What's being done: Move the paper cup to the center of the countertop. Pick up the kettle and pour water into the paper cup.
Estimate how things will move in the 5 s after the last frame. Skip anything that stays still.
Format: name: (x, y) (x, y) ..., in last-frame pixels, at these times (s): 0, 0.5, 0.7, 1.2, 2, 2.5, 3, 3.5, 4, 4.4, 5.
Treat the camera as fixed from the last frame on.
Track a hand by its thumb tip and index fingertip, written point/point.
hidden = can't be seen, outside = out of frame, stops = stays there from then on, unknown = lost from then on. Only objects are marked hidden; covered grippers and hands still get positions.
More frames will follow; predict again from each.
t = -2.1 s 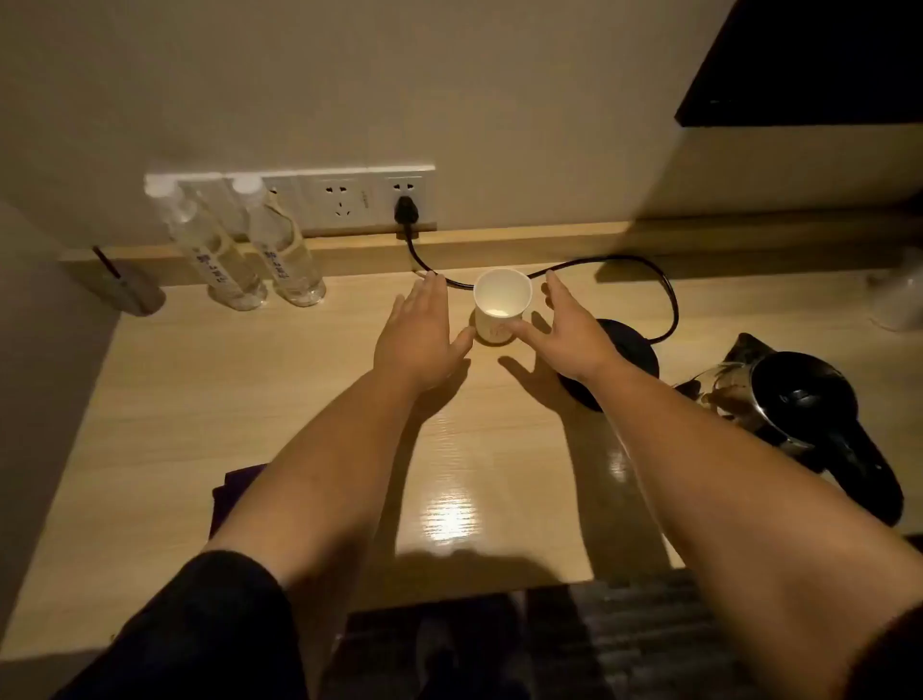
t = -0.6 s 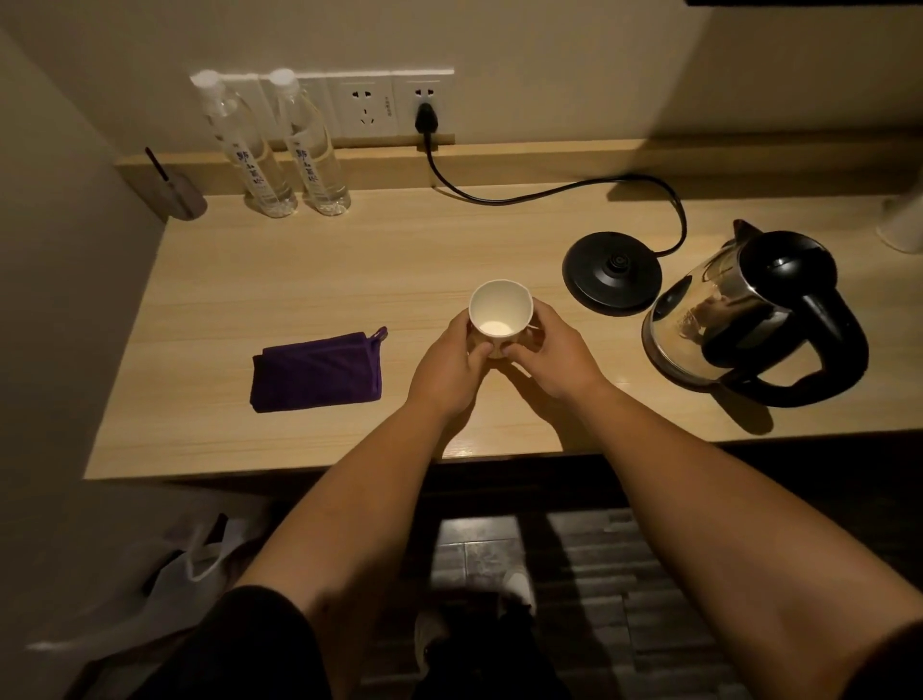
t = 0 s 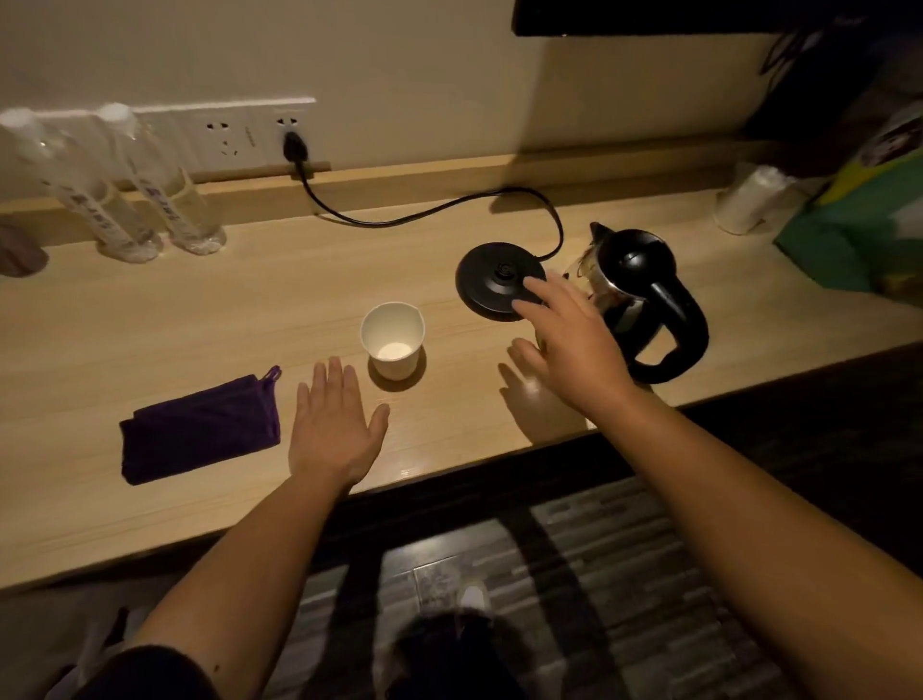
steel electric kettle with black handle: (632, 296) (615, 308) (603, 309) (500, 329) (509, 320) (508, 313) (509, 305) (510, 305) (512, 304) stops
right hand: (519, 339)/(518, 302) (647, 324)/(675, 321) (640, 318)/(670, 312) (521, 316)/(535, 271) (468, 298)/(472, 255) (453, 288)/(457, 247) (445, 278)/(451, 236) (440, 279)/(444, 236) stops

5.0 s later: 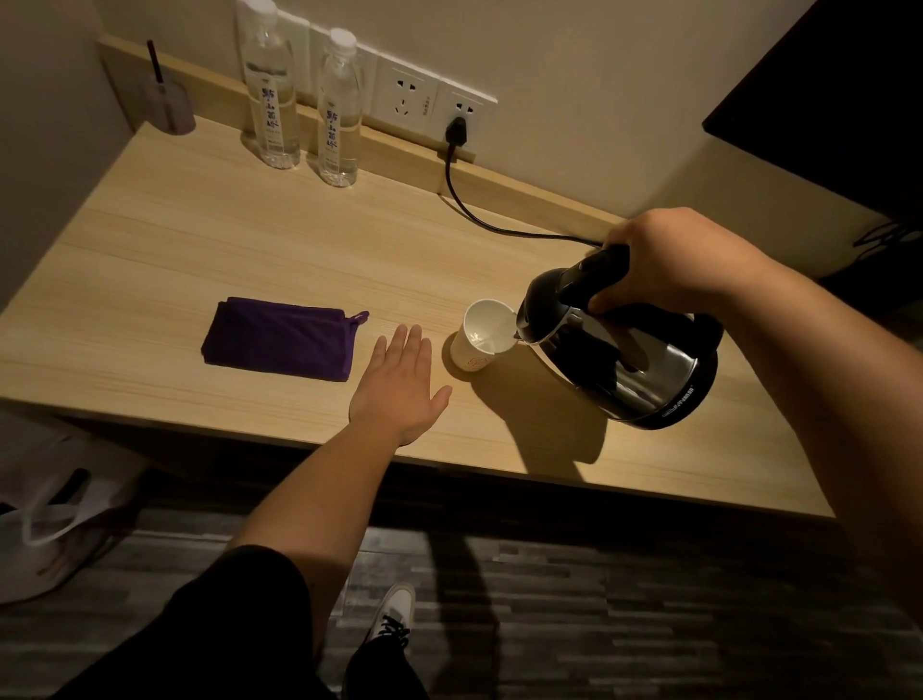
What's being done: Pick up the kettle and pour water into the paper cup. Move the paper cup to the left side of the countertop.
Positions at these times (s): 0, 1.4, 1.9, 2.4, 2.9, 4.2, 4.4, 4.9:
white paper cup: (485, 333) (485, 333) (485, 333) (485, 333) (481, 256) (473, 226) stops
steel electric kettle with black handle: (617, 343) (694, 407) (697, 400) stops
left hand: (447, 379)/(423, 332) (449, 385)/(423, 339) (449, 384)/(423, 337) (464, 355)/(449, 309) (460, 276)/(461, 240) (468, 327)/(439, 292) (470, 333)/(439, 295) (466, 335)/(437, 297)
right hand: (587, 297)/(598, 264) (733, 428)/(760, 434) (718, 436)/(800, 429) (489, 366)/(515, 329) (473, 282)/(492, 244) (514, 290)/(523, 253) (573, 306)/(574, 273) (728, 409)/(766, 377)

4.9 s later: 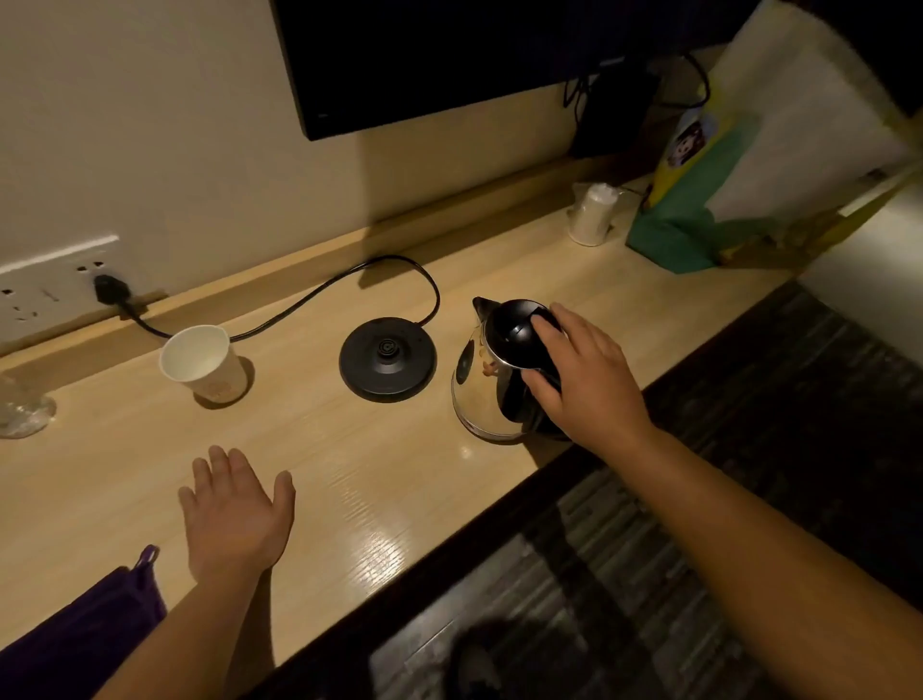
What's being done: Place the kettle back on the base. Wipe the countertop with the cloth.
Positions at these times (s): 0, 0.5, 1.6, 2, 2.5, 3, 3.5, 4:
steel electric kettle with black handle: (508, 369) (506, 366) (388, 321) (391, 320) stops
left hand: (278, 472)/(227, 455) (277, 472)/(227, 454) (276, 468)/(225, 449) (277, 470)/(226, 451) (273, 468)/(224, 448) (241, 502)/(168, 484) outside outside
right hand: (528, 371)/(537, 317) (538, 374)/(558, 327) (404, 306)/(416, 262) (403, 306)/(419, 259) (385, 307)/(404, 254) (275, 470)/(269, 408) outside/(2, 620) outside

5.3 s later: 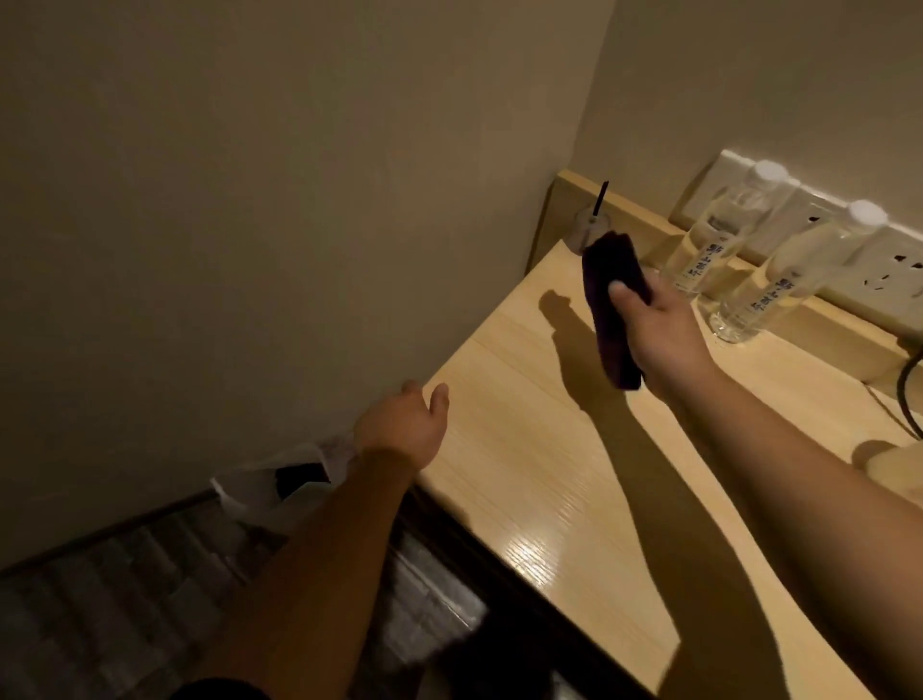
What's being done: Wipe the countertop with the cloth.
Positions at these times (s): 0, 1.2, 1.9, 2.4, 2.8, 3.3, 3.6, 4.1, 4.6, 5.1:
purple cloth: (616, 309) (601, 520) (614, 328) (685, 691) (820, 584) (706, 379) (771, 587) outside (878, 557) outside
left hand: (439, 383)/(412, 394) (443, 384)/(413, 392) (440, 387)/(413, 400) (445, 383)/(408, 382) (504, 442)/(460, 405) stops
right hand: (615, 283)/(607, 268) (631, 485)/(599, 474) (593, 351)/(587, 314) outside/(638, 665) (858, 551)/(816, 533) (688, 405)/(681, 365) (752, 637)/(736, 575) outside (852, 582)/(844, 524) outside

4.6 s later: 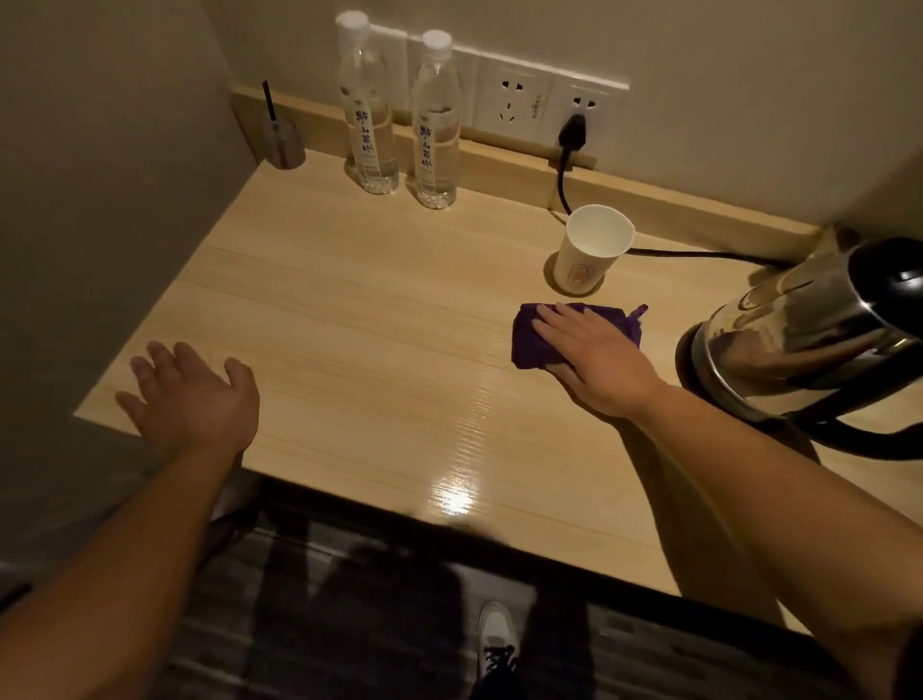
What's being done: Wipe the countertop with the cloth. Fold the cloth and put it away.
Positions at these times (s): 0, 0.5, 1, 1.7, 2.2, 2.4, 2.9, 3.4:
purple cloth: (573, 336) (654, 512) (687, 675) (454, 464) (336, 368) (338, 280) (339, 389) (335, 387)
left hand: (229, 365)/(171, 350) (231, 365)/(174, 348) (329, 427)/(300, 388) (401, 440)/(411, 413) (259, 343)/(267, 331) (264, 271)/(275, 261) (260, 436)/(291, 378) (281, 340)/(297, 341)
right hand: (550, 361)/(536, 319) (632, 562)/(607, 502) (714, 622)/(660, 598) (479, 474)/(460, 413) (382, 378)/(376, 364) (383, 287)/(378, 274) (359, 464)/(371, 428) (380, 374)/(380, 373)

